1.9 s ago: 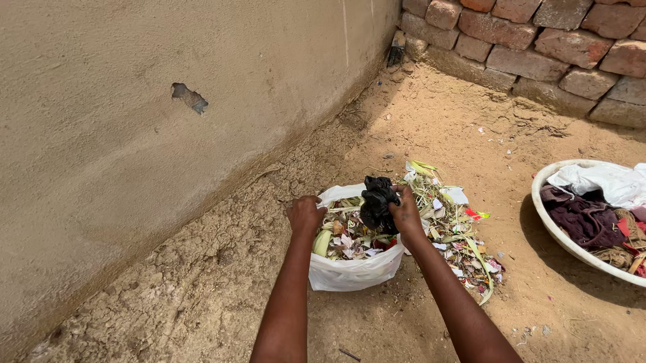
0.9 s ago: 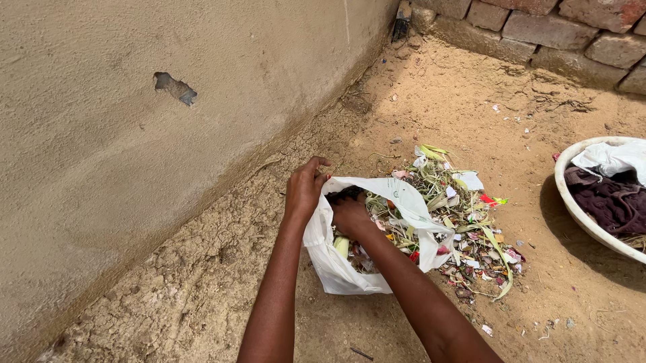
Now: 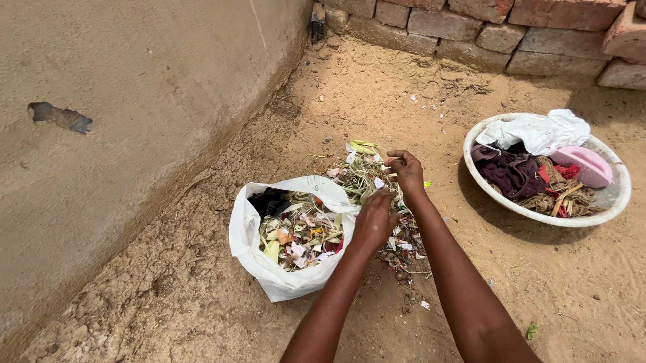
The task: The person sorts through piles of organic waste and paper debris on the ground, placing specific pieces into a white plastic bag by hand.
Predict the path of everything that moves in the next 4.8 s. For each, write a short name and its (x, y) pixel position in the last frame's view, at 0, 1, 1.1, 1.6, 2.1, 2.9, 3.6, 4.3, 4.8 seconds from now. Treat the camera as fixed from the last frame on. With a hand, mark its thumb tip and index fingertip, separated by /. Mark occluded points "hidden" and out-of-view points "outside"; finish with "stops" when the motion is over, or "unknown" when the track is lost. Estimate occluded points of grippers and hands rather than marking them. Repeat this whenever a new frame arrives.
pile of husks and paper scraps: (378, 202) (376, 191) (375, 190) (388, 187) (390, 203) (403, 219) (397, 217) (393, 205) (394, 218)
long pale green husk strip: (429, 236) (429, 236) (429, 236) (429, 236) (438, 169) (453, 229) stops
left hand: (399, 218)/(392, 195) (387, 246)/(388, 223) (389, 243)/(389, 223) (396, 240)/(396, 222) (390, 245)/(390, 223) (394, 239)/(375, 213) (392, 253)/(396, 231) (377, 228)/(384, 220) (392, 256)/(391, 250)
right hand: (391, 161)/(389, 155) (356, 147)/(364, 133) (349, 152)/(357, 138) (320, 182)/(314, 165) (385, 180)/(384, 165) (406, 243)/(399, 206) (392, 176)/(394, 162) (327, 174)/(331, 159) (342, 192)/(346, 194)

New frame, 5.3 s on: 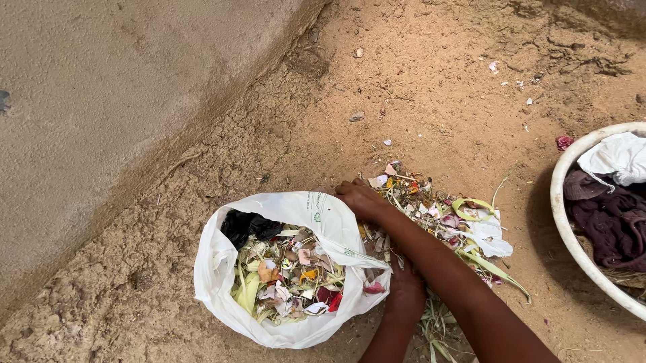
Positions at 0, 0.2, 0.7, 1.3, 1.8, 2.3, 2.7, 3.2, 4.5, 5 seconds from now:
pile of husks and paper scraps: (432, 240) (432, 247) (447, 255) (460, 275) (451, 298) (445, 282) (441, 278) stops
long pale green husk strip: (497, 270) (497, 270) (497, 270) (497, 270) (497, 270) (497, 270) (464, 340) (479, 314) (447, 300) (397, 296)
left hand: (424, 276)/(427, 255) (417, 282)/(417, 270) (419, 284)/(417, 261) (409, 275)/(423, 254) (437, 291)/(434, 275) (444, 311)/(450, 290) (454, 327)/(458, 305) (448, 319)/(455, 292) (434, 303)/(433, 290) (398, 270)/(410, 270)
right hand: (340, 207)/(337, 203) (384, 184)/(387, 177) (396, 262)/(387, 241) (493, 258)/(506, 230) (494, 259)/(499, 250) (492, 338)/(482, 331) outside/(496, 351) (487, 281)/(475, 275) (457, 302)/(463, 296) (409, 282)/(405, 274)

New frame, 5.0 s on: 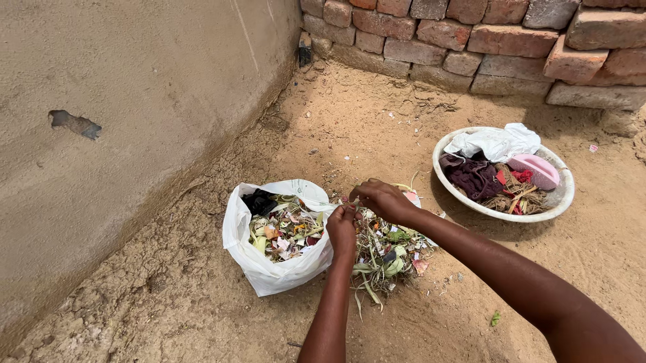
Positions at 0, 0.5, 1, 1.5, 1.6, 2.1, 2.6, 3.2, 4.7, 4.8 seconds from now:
long pale green husk strip: (350, 205) (349, 207) (308, 212) (268, 217) (265, 219) (273, 222) stops
left hand: (350, 206)/(358, 207) (349, 206)/(347, 207) (286, 195)/(296, 196) (256, 213)/(254, 205) (253, 213)/(252, 204) (267, 214)/(266, 204) (354, 217)/(355, 206) (384, 232)/(386, 221) (359, 208)/(358, 212) (347, 206)/(355, 212)
right hand: (357, 205)/(353, 201) (363, 203)/(361, 203) (333, 207)/(333, 203) (291, 216)/(291, 214) (280, 217)/(279, 213) (298, 200)/(291, 197) (387, 222)/(384, 221) (410, 248)/(395, 244) (386, 169)/(381, 166) (394, 163)/(388, 160)

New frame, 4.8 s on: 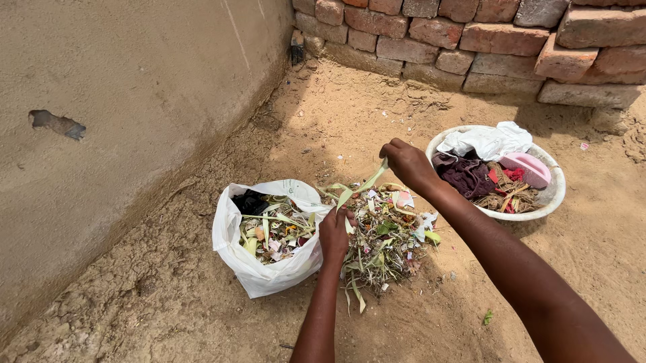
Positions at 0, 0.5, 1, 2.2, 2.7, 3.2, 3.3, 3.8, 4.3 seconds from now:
curled pale green husk ribbon: (358, 188) (392, 145) (293, 202) (277, 227) (276, 222) stops
left hand: (342, 204)/(350, 210) (309, 202)/(316, 198) (301, 206)/(301, 200) (292, 243)/(268, 219) (292, 210)/(281, 201) (376, 251)/(371, 226) (374, 259)/(371, 241) (357, 284)/(352, 270) (352, 221)/(356, 212)
right hand: (389, 160)/(383, 157) (406, 155)/(404, 151) (311, 210)/(309, 206) (307, 211)/(300, 206) (333, 203)/(329, 200) (388, 247)/(388, 248) (398, 257)/(395, 258) (397, 253)/(392, 252) (407, 211)/(400, 199)

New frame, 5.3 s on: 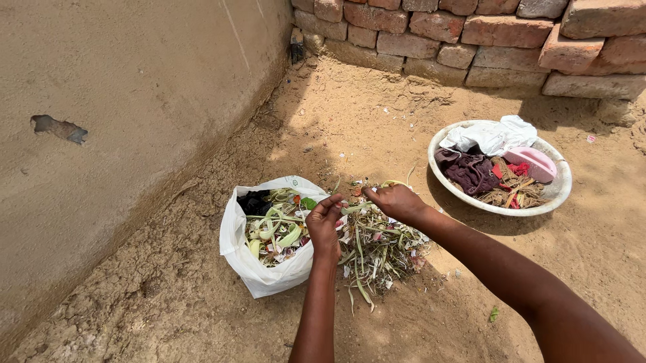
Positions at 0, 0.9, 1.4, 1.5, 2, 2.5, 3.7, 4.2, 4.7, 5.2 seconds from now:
light green husk with stem: hidden (325, 199) (295, 203) (298, 198) (304, 208) (313, 220) stops
thin green stalk: hidden hidden hidden hidden hidden hidden (385, 178) (388, 198) (389, 189) (288, 217)
left hand: (338, 203)/(338, 197) (304, 211)/(299, 207) (297, 218)/(291, 213) (304, 211)/(298, 210) (313, 222)/(305, 215) (308, 211)/(306, 203) (377, 209)/(365, 192) (375, 206)/(375, 205) (296, 206)/(295, 206) (262, 212)/(261, 202)
right hand: (377, 198)/(364, 186) (344, 207)/(343, 193) (335, 224)/(334, 214) (334, 218)/(334, 208) (351, 217)/(350, 209) (382, 225)/(379, 220) (388, 188)/(383, 189) (385, 188)/(389, 201) (377, 170)/(378, 185) (283, 208)/(283, 205)

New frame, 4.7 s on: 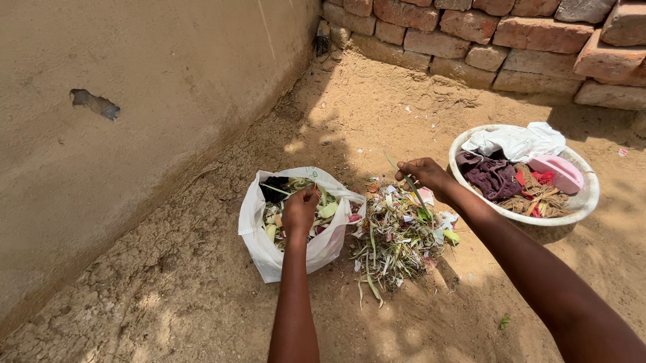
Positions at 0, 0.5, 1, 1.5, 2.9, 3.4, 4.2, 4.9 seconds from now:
thin green stalk: (410, 185) (307, 205) (317, 197) (321, 193) hidden hidden hidden hidden
yellow-green peel piece: (451, 237) (451, 237) (451, 237) (451, 237) (434, 235) (391, 212) (307, 230) (298, 235)
left hand: (316, 195)/(314, 195) (282, 198)/(282, 189) (314, 203)/(310, 192) (336, 210)/(324, 202) (372, 213)/(369, 202) (384, 215)/(383, 205) (299, 231)/(291, 231) (368, 219)/(363, 211)
right hand: (399, 165)/(399, 180) (303, 195)/(303, 193) (337, 198)/(335, 191) (393, 200)/(393, 195) (430, 231)/(427, 229) (395, 206)/(391, 205) (381, 197)/(378, 196) (411, 204)/(409, 201)

